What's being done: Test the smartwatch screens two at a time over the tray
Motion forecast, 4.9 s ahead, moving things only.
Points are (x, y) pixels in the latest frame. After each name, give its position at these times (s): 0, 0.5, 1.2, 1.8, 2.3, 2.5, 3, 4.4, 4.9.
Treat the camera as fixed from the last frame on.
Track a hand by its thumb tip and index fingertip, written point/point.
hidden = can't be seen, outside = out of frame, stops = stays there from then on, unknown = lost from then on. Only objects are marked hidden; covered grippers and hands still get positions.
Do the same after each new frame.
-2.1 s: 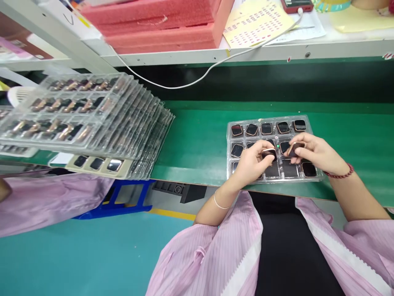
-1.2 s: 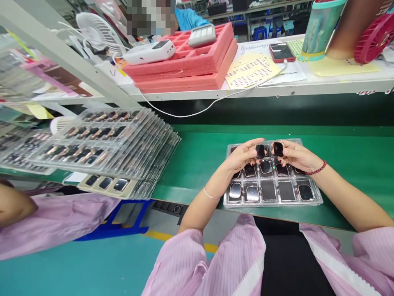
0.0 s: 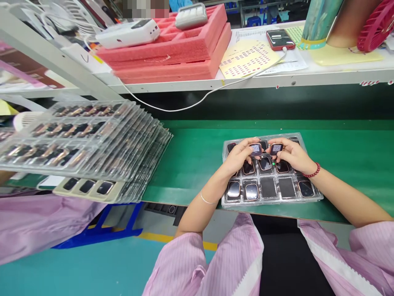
left hand: (256, 147)/(260, 141) (265, 152)/(266, 146) (265, 153)/(265, 147) (264, 154)/(266, 144) (259, 154)/(264, 144) (263, 155)/(264, 146) (264, 152)/(264, 139) (263, 149)/(266, 148) (262, 154)/(266, 141)

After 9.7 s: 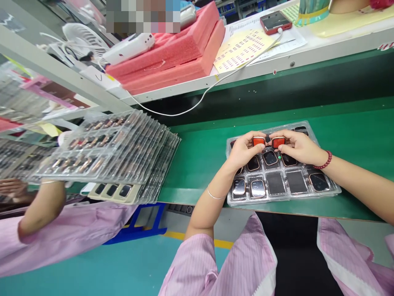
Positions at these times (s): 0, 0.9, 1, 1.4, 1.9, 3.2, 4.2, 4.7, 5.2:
left hand: (268, 146)/(266, 138) (263, 140)/(267, 134) (262, 141)/(267, 132) (265, 139)/(265, 137) (268, 145)/(265, 135) (264, 148)/(266, 131) (267, 148)/(266, 134) stops

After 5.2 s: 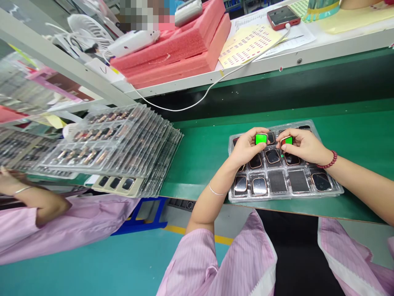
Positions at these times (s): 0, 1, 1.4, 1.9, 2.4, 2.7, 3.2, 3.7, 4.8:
square smartwatch with rose-gold case: (261, 139) (261, 137) (261, 137) (261, 133) (260, 127) (263, 135) (265, 139) (265, 139) (264, 143)
square smartwatch with rose-gold case: (287, 142) (283, 140) (282, 138) (285, 131) (290, 124) (286, 135) (285, 139) (285, 140) (285, 143)
left hand: (270, 145)/(269, 132) (268, 145)/(267, 131) (268, 146)/(266, 129) (267, 142)/(266, 124) (256, 125)/(266, 129) (268, 145)/(266, 125) (269, 143)/(271, 133) (266, 146)/(271, 134) (271, 142)/(270, 138)
right hand: (277, 147)/(277, 143) (284, 149)/(274, 136) (281, 149)/(273, 133) (281, 140)/(278, 126) (294, 119)/(281, 129) (280, 146)/(277, 131) (280, 148)/(276, 137) (279, 148)/(275, 138) (280, 145)/(274, 140)

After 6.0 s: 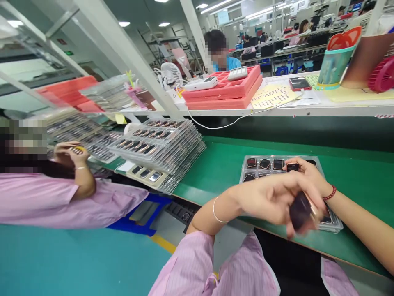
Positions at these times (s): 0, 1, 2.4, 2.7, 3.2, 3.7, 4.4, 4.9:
square smartwatch with rose-gold case: (302, 211) (278, 196) (258, 198) (276, 189) (274, 185) (277, 183) (282, 188) (285, 190)
square smartwatch with rose-gold case: (293, 168) (323, 234) hidden (294, 184) (293, 186) (292, 184) (293, 188) (293, 189)
left hand: (285, 229)/(310, 205) (286, 205)/(282, 189) (263, 202)/(265, 175) (282, 188)/(282, 182) (277, 194)/(279, 181) (277, 188)/(277, 171) (285, 195)/(283, 179) (287, 196)/(284, 181)
right hand: (287, 173)/(284, 165) (334, 221)/(302, 205) unknown

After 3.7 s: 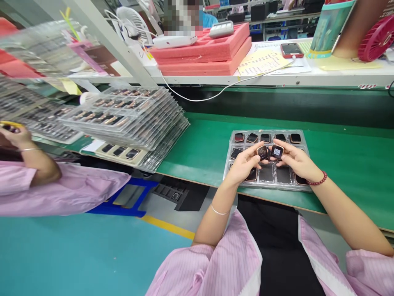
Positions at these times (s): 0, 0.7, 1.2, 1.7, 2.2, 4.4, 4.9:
square smartwatch with rose-gold case: (263, 153) (268, 157) (270, 158) (263, 155) (263, 154) (259, 156) (264, 158)
square smartwatch with rose-gold case: (277, 152) (277, 155) (278, 156) (280, 153) (280, 153) (266, 170) (266, 170)
left hand: (263, 157)/(264, 142) (270, 162)/(269, 149) (272, 163)/(270, 151) (269, 161)/(267, 152) (266, 160)/(266, 148) (255, 154)/(256, 149) (269, 160)/(267, 147)
right hand: (278, 158)/(272, 141) (278, 162)/(273, 149) (278, 163)/(272, 150) (278, 159)/(272, 146) (280, 161)/(273, 145) unknown

